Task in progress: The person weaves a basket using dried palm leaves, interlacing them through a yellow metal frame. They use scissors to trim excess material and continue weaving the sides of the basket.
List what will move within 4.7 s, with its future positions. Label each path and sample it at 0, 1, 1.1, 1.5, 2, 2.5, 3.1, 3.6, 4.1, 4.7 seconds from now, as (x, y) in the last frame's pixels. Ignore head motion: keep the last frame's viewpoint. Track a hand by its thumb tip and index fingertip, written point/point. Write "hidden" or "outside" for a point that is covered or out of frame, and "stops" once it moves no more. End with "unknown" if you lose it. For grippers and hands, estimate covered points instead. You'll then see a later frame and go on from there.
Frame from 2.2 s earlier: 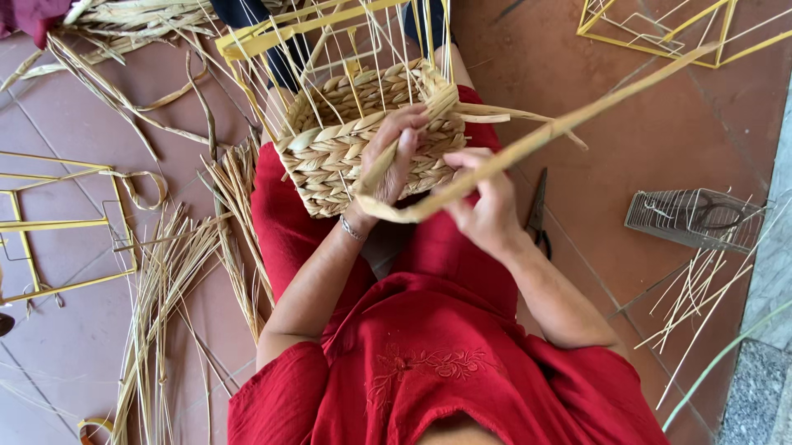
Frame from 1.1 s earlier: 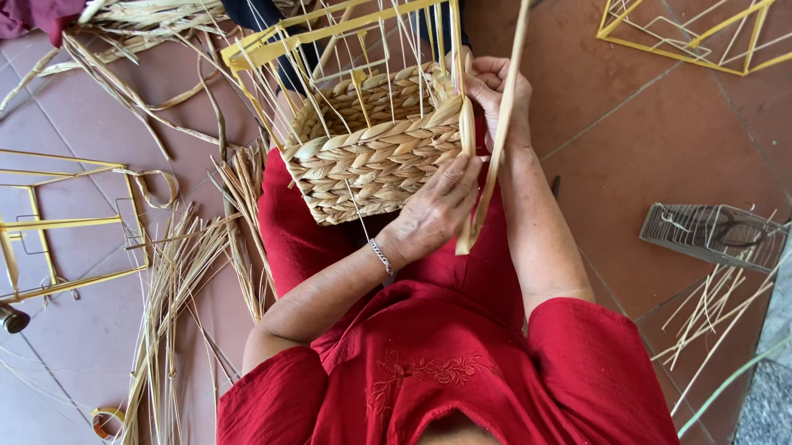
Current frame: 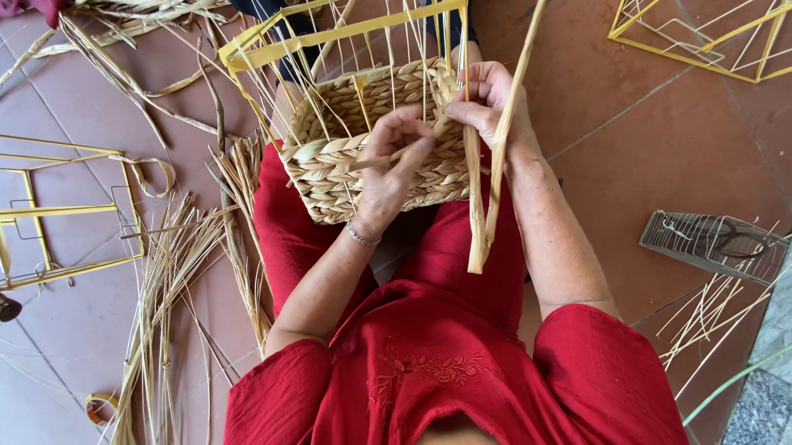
long dried palm leaf: (489, 235) (471, 211) (477, 207) (440, 134) (467, 73) (388, 101) (297, 191) (305, 205) (302, 228) (297, 255)
left hand: (424, 146)/(417, 118) (399, 169)/(420, 140) (443, 188)/(469, 166) (427, 153)/(432, 134) (424, 97)/(421, 81) (419, 154)/(410, 111) (305, 200)/(292, 207) (395, 157)/(384, 142) (423, 102)/(411, 101) (382, 143)/(380, 129)
right hand: (451, 104)/(465, 76) (444, 120)/(448, 104) (458, 115)/(448, 91) (460, 135)/(441, 107) (451, 113)/(451, 95) (451, 117)/(442, 115) (440, 97)/(447, 106) (440, 126)/(425, 107) (441, 120)/(438, 106) (430, 124)/(427, 123)

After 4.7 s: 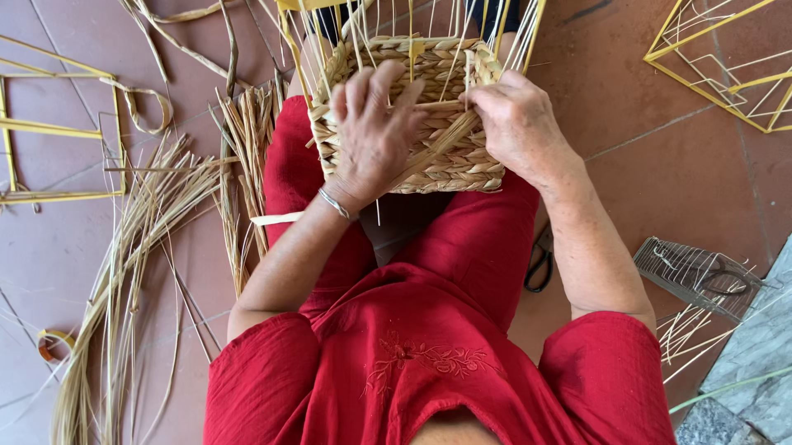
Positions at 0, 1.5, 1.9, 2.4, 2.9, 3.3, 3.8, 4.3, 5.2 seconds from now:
woven basket on yellow metal frame: (406, 105) (423, 108) (411, 114) (411, 114) (411, 109) (407, 115) (409, 111) stops
long dried palm leaf: (297, 216) (387, 215) (368, 220) (368, 220) (368, 220) (405, 192) (462, 142) (453, 138) (351, 89)
split brownish dried palm leaf: hidden hidden (171, 148) (280, 121) (320, 136) (337, 125) (338, 101) (350, 103) (349, 119)
left hand: (422, 114)/(425, 98) (174, 105)/(183, 115) (102, 141)/(118, 128) (176, 103)/(61, 105) (388, 152)/(381, 145) (437, 123)/(430, 109) (473, 115)/(464, 104) (443, 161)/(440, 132) (423, 134)/(429, 119)
right hand: (472, 104)/(470, 102) (489, 108)/(494, 96) (321, 194)/(315, 146) (372, 157)/(378, 140) (420, 152)/(439, 144) (473, 113)/(481, 111) (482, 129)/(490, 128) (476, 85)/(488, 73) (466, 95)/(469, 91)

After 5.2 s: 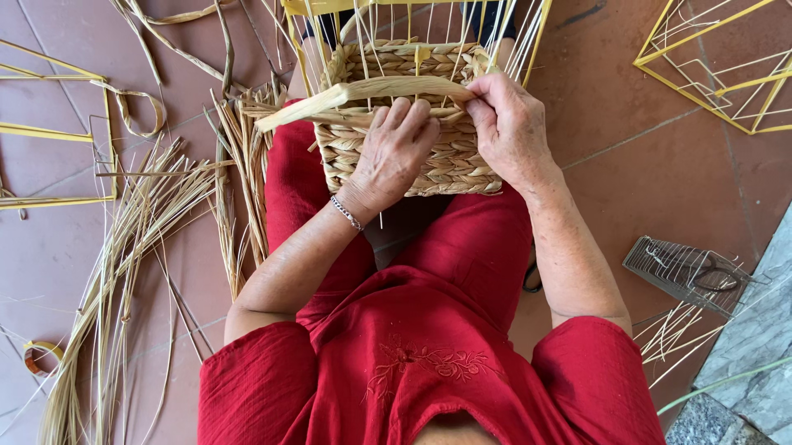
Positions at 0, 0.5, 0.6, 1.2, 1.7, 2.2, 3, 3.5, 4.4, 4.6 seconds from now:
woven basket on yellow metal frame: (408, 109) (413, 108) (414, 107) (415, 108) (414, 111) (420, 108) (430, 106) (422, 108) stops
long dried palm leaf: (353, 90) (355, 67) (330, 63) (310, 146) (315, 171) (305, 153) (298, 197) (293, 203) (286, 203) (286, 203)
split brownish dried palm leaf: (353, 119) (344, 139) (393, 167) (413, 162) (354, 168) (380, 48) (465, 25) (463, 42) (390, 70) (351, 127)
left hand: (426, 135)/(432, 119) (424, 82)/(430, 82) (403, 96)/(418, 102) (381, 130)/(384, 120) (406, 148)/(408, 122) (406, 115)/(420, 92) (409, 86)/(421, 54) (418, 95)/(410, 78) (374, 109)/(373, 111) (340, 128)/(334, 118)
right hand: (470, 96)/(473, 92) (470, 89)/(472, 83) (463, 89)/(464, 81) (451, 86)/(457, 83) (443, 95)/(433, 86) (438, 87)/(446, 81) (442, 106)/(432, 97) (434, 100)/(438, 86) (416, 100)/(431, 98) (415, 100)/(430, 98)

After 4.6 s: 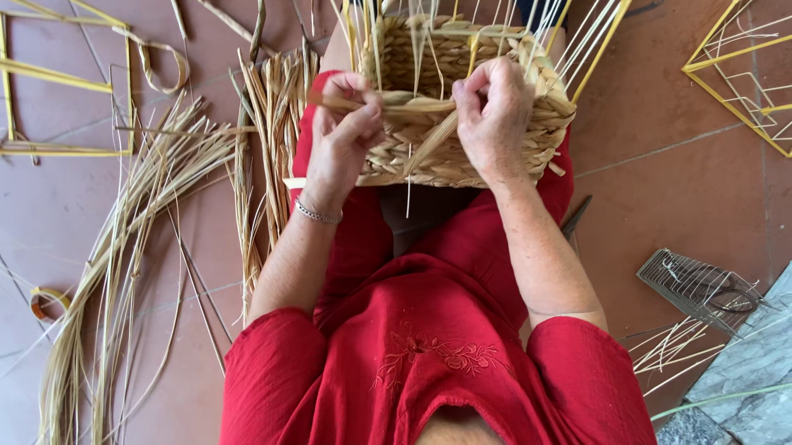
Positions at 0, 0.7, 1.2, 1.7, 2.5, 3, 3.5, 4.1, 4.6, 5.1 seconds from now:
long dried palm leaf: (365, 180) (383, 132) (387, 96) (342, 88) (349, 107) (322, 114) (327, 147) (325, 168) (329, 170) (363, 164)
split brownish dried palm leaf: (384, 105) (395, 113) (336, 131) (409, 174) (361, 152) (396, 71) (390, 64) (383, 48) (366, 67) (388, 102)
left hand: (373, 105)/(368, 93) (394, 129)/(402, 114) (455, 65)/(437, 63) (420, 126)/(416, 76) (410, 138)/(415, 119) (407, 111)/(412, 81) (412, 79)/(418, 84) (429, 111)/(416, 96) (427, 132)/(435, 103) (364, 100)/(356, 94)
right hand: (454, 82)/(473, 83) (460, 124)/(452, 98) (459, 100)/(462, 89) (449, 102)/(441, 96) (450, 93)/(441, 82) (438, 97)/(445, 93) (449, 91)/(450, 82) (451, 85)/(450, 84) (444, 88)/(439, 87) (438, 92)/(440, 99)

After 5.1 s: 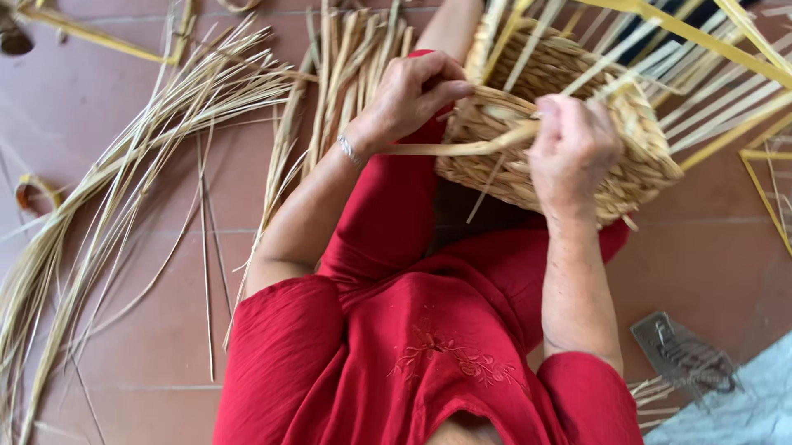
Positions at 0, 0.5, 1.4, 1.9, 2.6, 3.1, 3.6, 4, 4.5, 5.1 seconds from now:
woven basket on yellow metal frame: (559, 114) (541, 94) (570, 108) (583, 113) (583, 111) (578, 111) (588, 116) (583, 115) (578, 113) (570, 109)
long dried palm leaf: (445, 150) (393, 132) (500, 137) (423, 143) (508, 119) (537, 31) (490, 41) (408, 49) (408, 32) (347, 37)
split brownish dried palm leaf: (489, 95) (458, 74) (525, 76) (476, 54) (480, 70) (443, 50) (507, 120) (484, 107) stops
long pale dried palm leaf: hidden hidden (329, 37) (363, 64) (355, 77) (352, 87) (355, 124) (333, 123) (334, 124) (296, 4)
left hand: (463, 85)/(455, 76) (339, 48)/(331, 44) (504, 80)/(504, 67) (540, 127)/(541, 90) (468, 126)/(476, 109) (510, 65)/(522, 34) (512, 132)/(523, 103) (469, 89)/(460, 80) (455, 98)/(460, 85) (466, 63)/(486, 57)
right hand: (548, 101)/(545, 109) (546, 100)/(545, 106) (549, 112)/(560, 114) (554, 126)/(566, 125) (542, 88)/(535, 80) (539, 103)/(542, 92) (529, 86)/(530, 85) (521, 84)/(526, 88) (530, 75)/(543, 76) (503, 91)/(509, 81)

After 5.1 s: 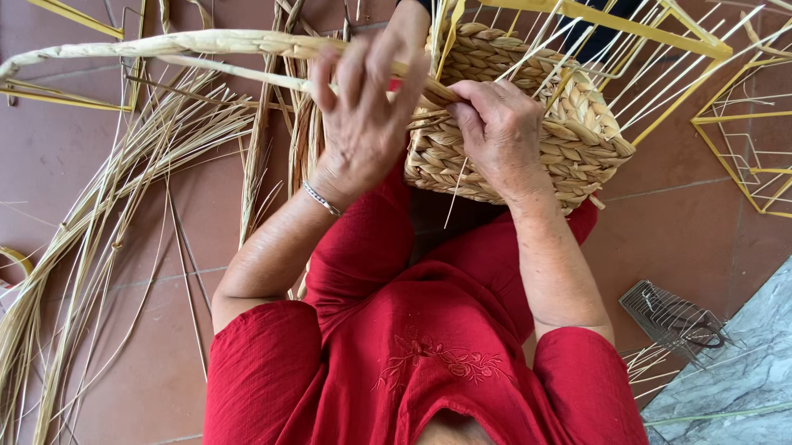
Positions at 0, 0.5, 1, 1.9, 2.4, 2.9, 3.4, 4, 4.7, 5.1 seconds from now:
woven basket on yellow metal frame: (517, 109) (522, 114) (521, 114) (526, 117) (526, 113) (529, 110) (531, 116) (531, 113) (527, 115) (547, 92)
long dried palm leaf: (272, 78) (305, 124) (299, 131) (411, 145) (411, 145) (365, 148) (354, 123) (304, 182) (283, 125) (445, 25)
split brownish dried palm leaf: (427, 117) hidden hidden (434, 141) (434, 141) (434, 141) (434, 141) hidden hidden (465, 121)
long pale dried palm leaf: (235, 41) (441, 14) (459, 19) (421, 42) (364, 66) (304, 44) (303, 81) (305, 98) (287, 110) (306, 79)
left hand: (410, 77)/(427, 71) (422, 67)/(442, 21) (450, 78)/(438, 26) (405, 65)/(416, 62) (344, 74)/(336, 73) (292, 61)/(298, 75) (246, 75)/(288, 87) (433, 131)/(423, 101) (432, 84)/(429, 68) (365, 86)/(366, 73)
right hand: (452, 98)/(455, 89) (462, 81)/(462, 66) (445, 101)/(452, 82) (626, 144)/(630, 138) (638, 118)/(630, 123) (644, 115)/(637, 117) (643, 135)/(676, 128) (466, 93)/(462, 82) (443, 85)/(460, 74) (495, 37)/(514, 40)

